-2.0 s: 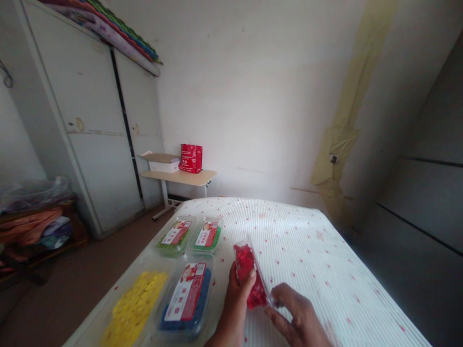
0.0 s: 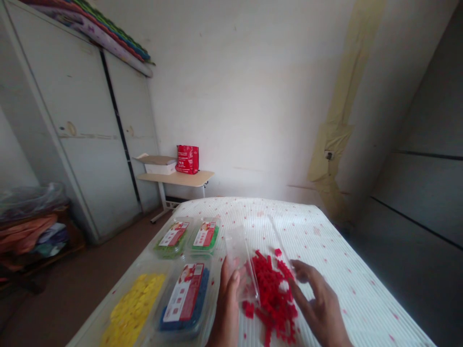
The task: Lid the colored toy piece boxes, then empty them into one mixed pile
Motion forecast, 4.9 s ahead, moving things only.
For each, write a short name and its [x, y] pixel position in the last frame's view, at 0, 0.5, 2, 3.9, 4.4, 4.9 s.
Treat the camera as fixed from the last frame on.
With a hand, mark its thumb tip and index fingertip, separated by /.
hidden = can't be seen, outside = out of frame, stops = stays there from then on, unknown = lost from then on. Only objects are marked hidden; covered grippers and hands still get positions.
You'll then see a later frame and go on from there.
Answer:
clear plastic box (red pieces): [241, 265] [245, 270] [248, 283] [316, 237] stops
clear labeled lid (red box): [283, 252] [262, 261] [243, 270] hidden hidden hidden
clear plastic box (blue pieces): [185, 300] [185, 300] [185, 300] [185, 300] [187, 299] [225, 267]
clear labeled lid (blue box): [184, 291] [184, 291] [184, 291] [184, 291] [185, 290] [225, 257]
blue gear toy pieces: [187, 303] [187, 303] [187, 303] [187, 303] [187, 302] [223, 272]
left hand: [232, 270]/[228, 257] [232, 271]/[241, 256] [239, 277]/[233, 260] unknown
right hand: [295, 282]/[293, 268] [281, 302]/[281, 300] [281, 294]/[271, 274] [270, 285]/[259, 271] [197, 325]/[190, 314] [244, 290]/[234, 275]

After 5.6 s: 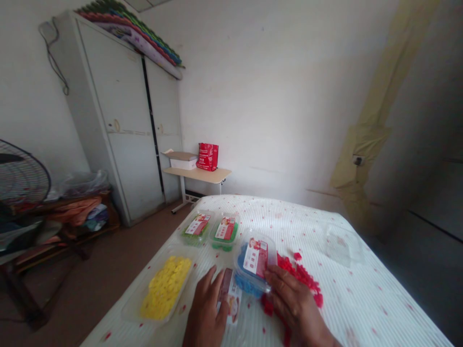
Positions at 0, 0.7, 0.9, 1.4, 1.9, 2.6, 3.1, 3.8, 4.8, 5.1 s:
clear plastic box (blue pieces): [255, 267] [248, 272] [246, 273] [248, 274] [258, 273] [295, 261] [274, 264] [260, 265] [249, 261] [256, 265]
clear labeled lid (blue box): [256, 258] [254, 262] [254, 263] [263, 260] [301, 256] [318, 256] [309, 255] [309, 251] [265, 272] [267, 274]
blue gear toy pieces: [251, 271] [244, 277] [242, 276] [249, 274] [257, 271] [298, 279] stops
left hand: [222, 293]/[223, 272] [239, 265]/[254, 259] [239, 266]/[251, 257] [239, 269]/[248, 261] [254, 266]/[250, 253] [300, 270]/[283, 237] [273, 276]/[256, 246] [231, 269]/[237, 253] [220, 265]/[235, 248] [225, 271]/[238, 251]
right hand: [274, 292]/[265, 274] [266, 297]/[266, 282] [265, 300]/[266, 298] [282, 289]/[282, 296] [312, 276]/[319, 286] [324, 271]/[334, 283] [318, 271]/[322, 278] [317, 270]/[326, 281] [290, 285]/[289, 262] [271, 314]/[261, 295]

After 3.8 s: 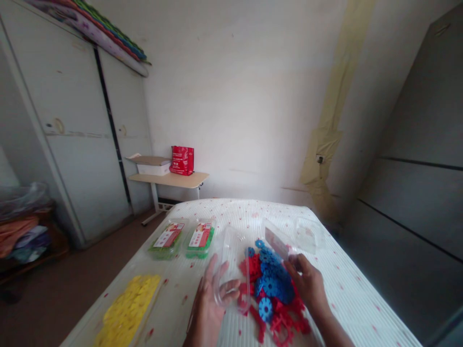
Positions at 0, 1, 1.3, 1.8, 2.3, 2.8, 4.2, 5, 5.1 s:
clear plastic box (blue pieces): [233, 268] [222, 266] [227, 269] [297, 222] [309, 226] [280, 220] [281, 224] stops
clear labeled lid (blue box): [279, 246] [239, 274] [241, 275] [243, 285] [234, 296] [233, 296] [206, 317] [202, 308] [202, 308]
clear plastic box (yellow pieces): [129, 311] [129, 311] [129, 311] [129, 311] [129, 311] [129, 311] [129, 311] [118, 316] [118, 316]
clear plain lid (yellow box): [127, 307] [127, 307] [127, 307] [127, 307] [127, 307] [127, 307] [127, 307] [117, 310] [118, 310]
left hand: [204, 278]/[212, 259] [192, 276]/[209, 255] [197, 281]/[212, 257] [216, 278]/[219, 262] [212, 277]/[216, 266] [210, 278]/[217, 271] [198, 280]/[202, 273] [70, 346]/[84, 330] outside/[90, 326]
right hand: [287, 262]/[295, 271] [262, 282]/[261, 260] [243, 315]/[233, 299] [307, 241]/[305, 241] [316, 234]/[314, 236] [287, 228]/[285, 229] [230, 305]/[224, 292] outside/[124, 343] outside

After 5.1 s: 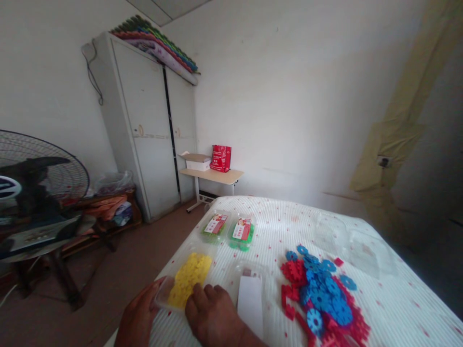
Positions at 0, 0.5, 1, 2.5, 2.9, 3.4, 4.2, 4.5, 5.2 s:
clear plastic box (yellow pieces): [186, 280] [214, 276] [277, 267] [291, 274] [290, 275] [295, 273] [298, 271] [296, 270] [294, 268]
clear plain lid (yellow box): [184, 276] [220, 265] [283, 259] [301, 268] [301, 269] [309, 264] [310, 262] [309, 260] [307, 258]
yellow gear toy pieces: [190, 279] [213, 277] [277, 269] [291, 274] [291, 275] [296, 274] [299, 273] stops
left hand: [162, 295]/[168, 282] [213, 293]/[198, 255] [280, 282]/[263, 242] [292, 270]/[288, 256] [289, 269]/[287, 257] [291, 261]/[288, 250] [291, 260]/[290, 252] [286, 260]/[286, 254] [284, 259]/[280, 247]
right hand: [188, 312]/[190, 308] [230, 288]/[226, 291] [295, 280]/[300, 296] [303, 300]/[314, 312] [313, 296]/[323, 308] [315, 288]/[307, 267] [319, 285]/[309, 267] [314, 284]/[306, 283] [321, 280]/[310, 270]

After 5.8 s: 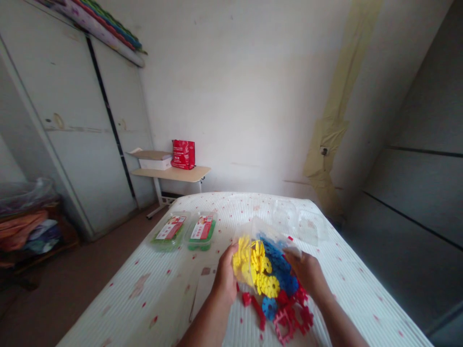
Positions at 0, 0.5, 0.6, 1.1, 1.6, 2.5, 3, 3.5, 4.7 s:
clear plastic box (yellow pieces): [249, 261] [253, 257] [259, 251] [268, 243] [256, 245] [148, 248] [153, 249] [176, 250] [260, 214]
clear plain lid (yellow box): [276, 241] [278, 239] [281, 239] [289, 240] [287, 244] [204, 301] [203, 303] stops
yellow gear toy pieces: [254, 265] [258, 265] [261, 264] [264, 285] stops
left hand: [238, 245]/[243, 242] [247, 241]/[244, 233] [254, 238]/[249, 228] [259, 235]/[250, 222] [250, 246]/[241, 223] [132, 258]/[149, 240] [138, 257]/[156, 241] [159, 258]/[174, 240] [186, 265]/[187, 262]
right hand: [289, 254]/[283, 254] [292, 253]/[286, 253] [293, 253]/[288, 252] [294, 254]/[288, 254] [293, 254]/[287, 256] [235, 296]/[234, 277] unknown

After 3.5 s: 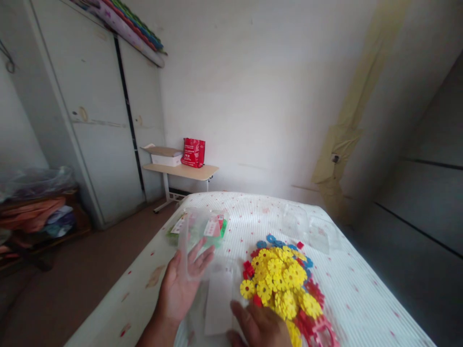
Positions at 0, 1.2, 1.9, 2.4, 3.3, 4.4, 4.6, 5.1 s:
clear labeled lid (blue box): [219, 303] [219, 303] [219, 303] [219, 303] [166, 318] [152, 314] stops
clear plastic box (yellow pieces): [197, 243] [273, 217] stops
clear plain lid (yellow box): [216, 301] [216, 301] [216, 301] [217, 300] [165, 311] [149, 310] stops
lidded box of bright green pieces: [215, 228] [215, 228] [215, 228] [215, 228] [215, 228] [226, 239] [235, 250] [239, 260]
left hand: [179, 249]/[191, 234] [204, 259]/[204, 257] [192, 284]/[193, 294] [203, 276]/[201, 269] [157, 291]/[162, 271] [209, 273]/[206, 245] [237, 267]/[218, 234] [245, 273]/[221, 240]
right hand: [233, 326]/[233, 304] [272, 227]/[272, 226] [235, 299]/[229, 284] [240, 308]/[239, 281] unknown

